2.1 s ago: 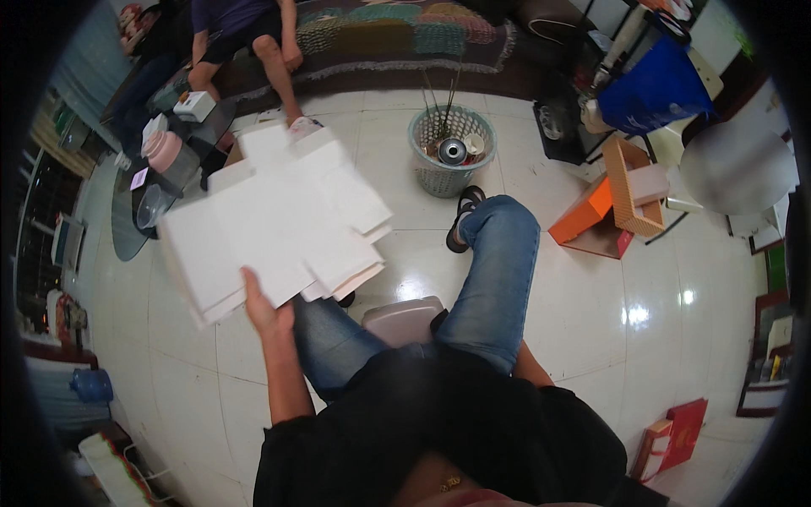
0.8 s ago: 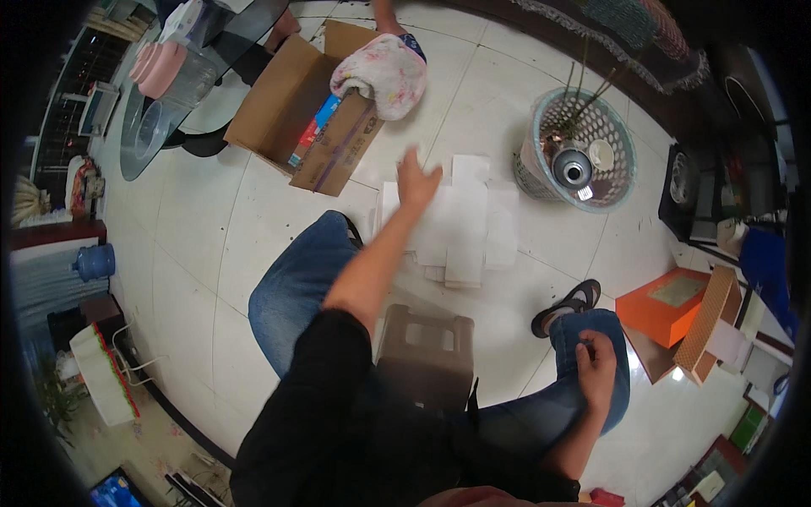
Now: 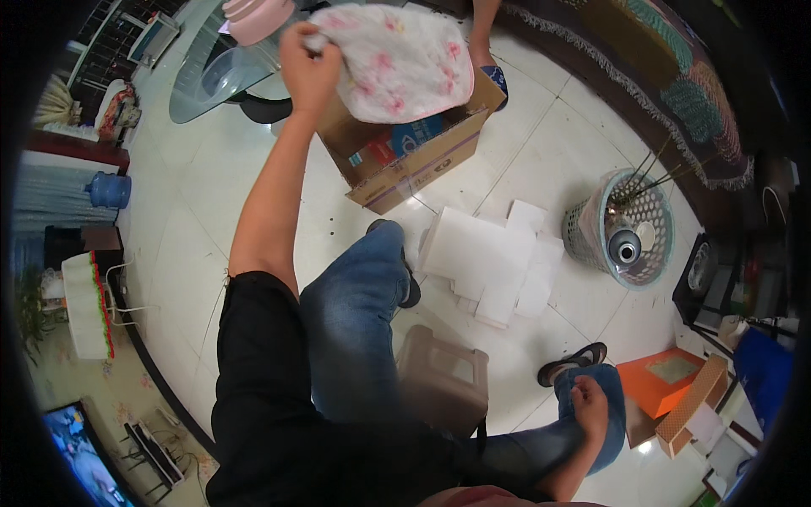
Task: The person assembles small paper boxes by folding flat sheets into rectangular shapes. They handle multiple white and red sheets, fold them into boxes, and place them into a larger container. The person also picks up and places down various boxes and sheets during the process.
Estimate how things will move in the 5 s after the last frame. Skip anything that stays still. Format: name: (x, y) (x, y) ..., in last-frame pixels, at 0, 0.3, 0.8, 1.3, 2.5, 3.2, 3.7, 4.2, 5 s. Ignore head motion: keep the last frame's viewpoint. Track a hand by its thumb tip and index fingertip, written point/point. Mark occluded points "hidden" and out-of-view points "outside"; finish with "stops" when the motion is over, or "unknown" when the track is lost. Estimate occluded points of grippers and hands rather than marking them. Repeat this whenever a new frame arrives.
white cloth with pink flowers: (395, 63) (400, 128) hidden hidden (385, 146) stops
orange checkered box: (694, 406) (694, 406) (694, 406) (691, 410) (647, 366) (579, 394) (575, 376) (617, 367) (609, 350)
pale pink carton with red print: (706, 425) (706, 425) (706, 425) (706, 425) (678, 430) (532, 452) (473, 390) (462, 385) (527, 465)
left hand: (327, 43)/(320, 31) (381, 159)/(397, 147) (370, 179)/(378, 169) (357, 178)/(366, 168) (590, 444)/(649, 413) (523, 427)/(538, 339) (432, 365)/(386, 249) (409, 358)/(369, 249) (478, 437)/(487, 332)
right hand: (575, 392)/(579, 382) (569, 391)/(574, 380) (565, 393)/(567, 385) (651, 431)/(656, 430) (589, 481)/(591, 487) (508, 459)/(511, 463) (554, 417)/(565, 422) (585, 411)/(590, 416) (569, 369)/(568, 370)

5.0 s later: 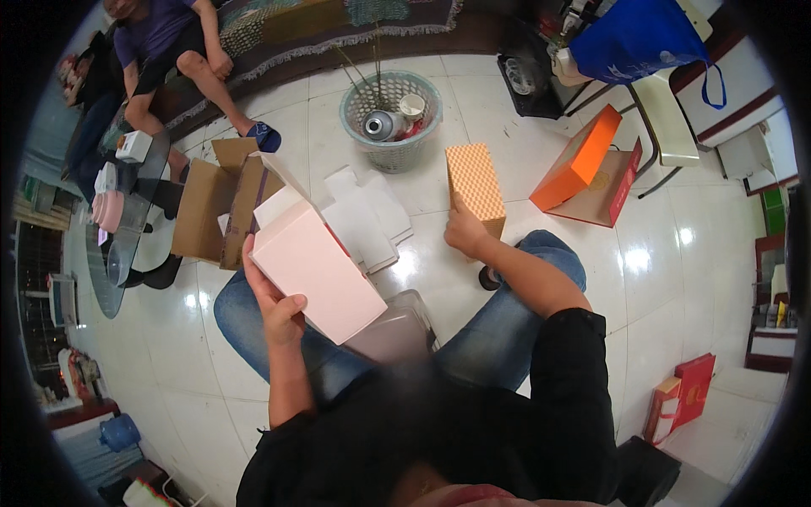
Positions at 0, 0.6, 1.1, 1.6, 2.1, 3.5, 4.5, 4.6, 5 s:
orange checkered box: (475, 188) (498, 182) (476, 176) (463, 188) stops
pale pink carton with red print: (317, 270) (321, 269) (324, 268) (361, 344) (379, 355) (349, 346) (363, 344) (356, 345) (355, 356)
right hand: (457, 231)/(460, 233) (459, 221)/(461, 218) (448, 213)/(445, 208) (407, 304)/(408, 268) (445, 318)/(400, 282) (399, 306)/(393, 291) (376, 293)/(381, 298) (385, 297)/(380, 297) (383, 311)/(372, 299)

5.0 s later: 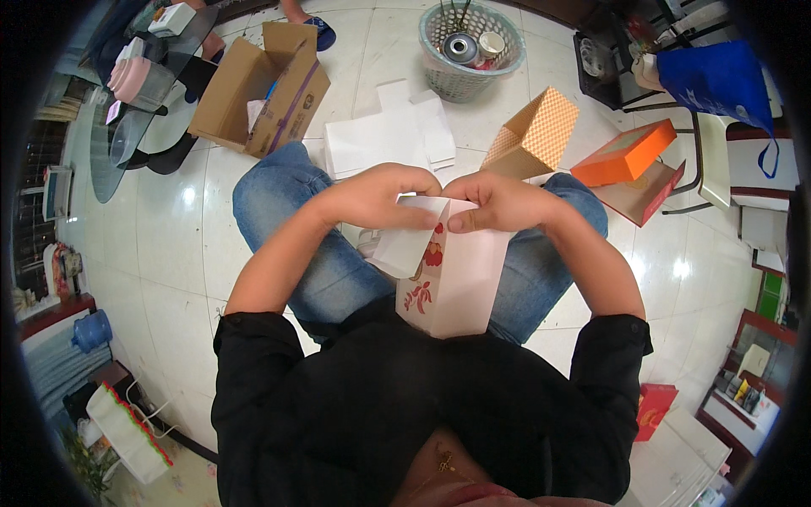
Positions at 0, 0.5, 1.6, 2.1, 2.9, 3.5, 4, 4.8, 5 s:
pale pink carton with red print: (450, 266) (442, 276) (445, 277) (447, 277) (449, 261) (441, 253) (521, 243) (450, 180) (440, 170)
left hand: (432, 224)/(434, 208) (448, 216)/(436, 222) (448, 195)/(444, 198) (459, 195)/(440, 204) (414, 174)/(422, 183) (315, 155)/(337, 192) (391, 212)/(409, 205) (349, 158)/(365, 139) (337, 149)/(354, 128)
right hand: (449, 228)/(434, 213) (453, 241)/(454, 221) (459, 280)/(461, 261) (476, 275)/(488, 258) (477, 293)/(482, 271) (594, 232)/(576, 254) (640, 286)/(622, 299) (565, 219)/(578, 182) (556, 196)/(544, 176)

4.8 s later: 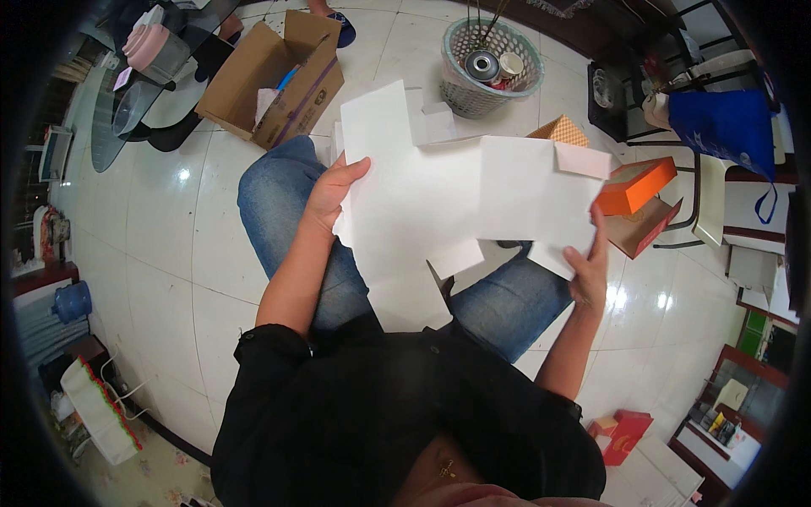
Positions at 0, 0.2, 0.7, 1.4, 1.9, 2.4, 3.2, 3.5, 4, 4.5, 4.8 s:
pale pink carton with red print: (463, 196) (454, 185) (484, 222) (403, 137) (379, 96) (406, 114) (387, 146) stops
left hand: (364, 161)/(381, 143) (353, 151)/(372, 131) (397, 210)/(407, 201) (336, 114)/(337, 109) (452, 112)/(464, 104) (330, 154)/(319, 174) (335, 197)/(336, 196) (327, 196)/(335, 202) (365, 181)/(369, 184) (353, 198)/(354, 200) (377, 202)/(378, 203)
right hand: (568, 246)/(582, 212) (561, 223)/(550, 203) (602, 231)/(585, 209) (492, 172)/(498, 158) (476, 158)/(478, 140) (472, 147)/(471, 139) (434, 185)/(440, 164) (426, 180)/(432, 165) (569, 133)/(568, 122) (624, 196)/(627, 203) (606, 202)/(615, 211)

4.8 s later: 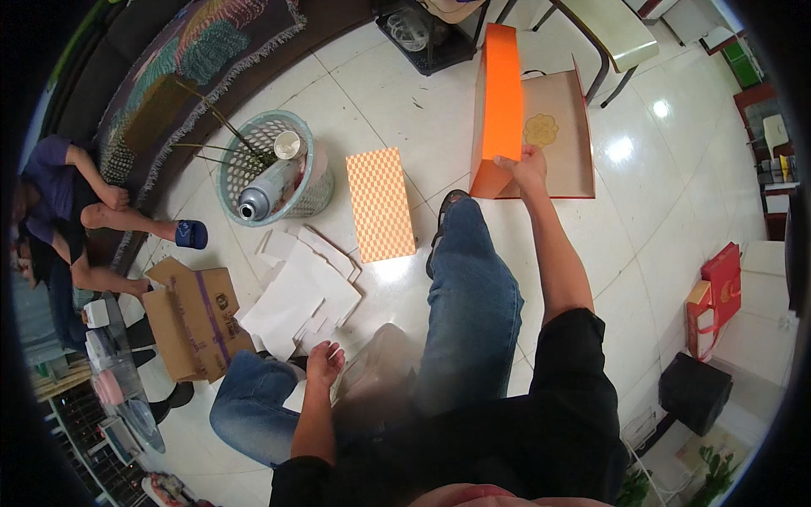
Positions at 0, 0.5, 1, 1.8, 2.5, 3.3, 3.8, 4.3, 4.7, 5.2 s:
orange gift box with lid: (509, 117) (484, 212) (504, 213) (488, 238) (487, 255) stops
small red carton with gold emblem: hidden hidden hidden (502, 233) (483, 240) (425, 339) (322, 455) (312, 484) (340, 462) (344, 466)
left hand: (324, 344)/(326, 342) (327, 349)/(329, 347) (329, 352)/(329, 350) (333, 347)/(334, 344) (330, 358)/(331, 356) (350, 384)/(313, 344) (328, 424)/(317, 411) (314, 422)/(301, 421) (307, 422)/(290, 395) (324, 429)/(312, 410)
right hand: (496, 155)/(514, 150) (513, 293)/(527, 274) (470, 233)/(488, 200) (500, 289)/(518, 271) (484, 264)/(511, 236) (440, 371)/(437, 305) (359, 423)/(353, 388) (328, 433)/(299, 411) (345, 424)/(320, 397) (353, 426)/(330, 389)

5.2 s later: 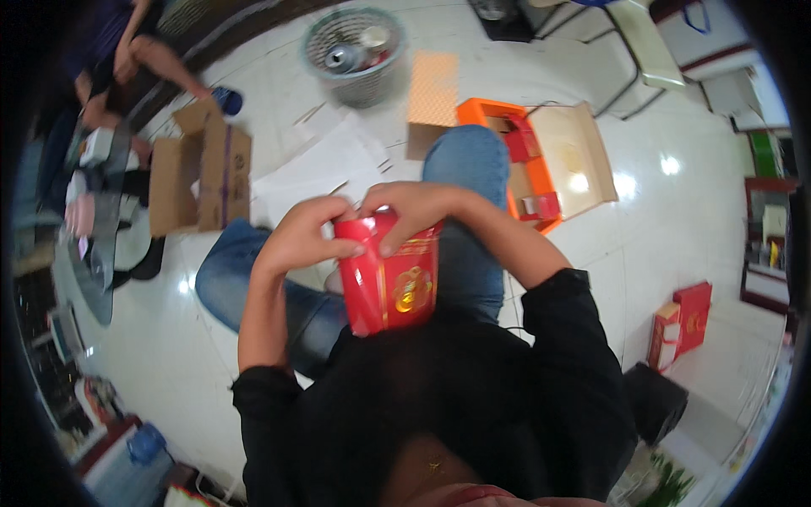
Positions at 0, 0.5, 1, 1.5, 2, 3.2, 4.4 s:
small red carton with gold emblem: (389, 271) (377, 285) (374, 287) (382, 276) (402, 276) (418, 275) (368, 274)
left hand: (356, 251)/(349, 227) (374, 268)/(373, 237) (357, 270)/(343, 248) (360, 273)/(365, 250) (348, 285)/(360, 266) (364, 300)/(364, 292) (332, 258)/(319, 270)
right hand: (387, 257)/(367, 221) (395, 265)/(377, 248) (399, 251)/(393, 245) (400, 234)/(400, 225) (398, 235)/(394, 225) (383, 285)/(383, 254) (456, 287)/(456, 274)

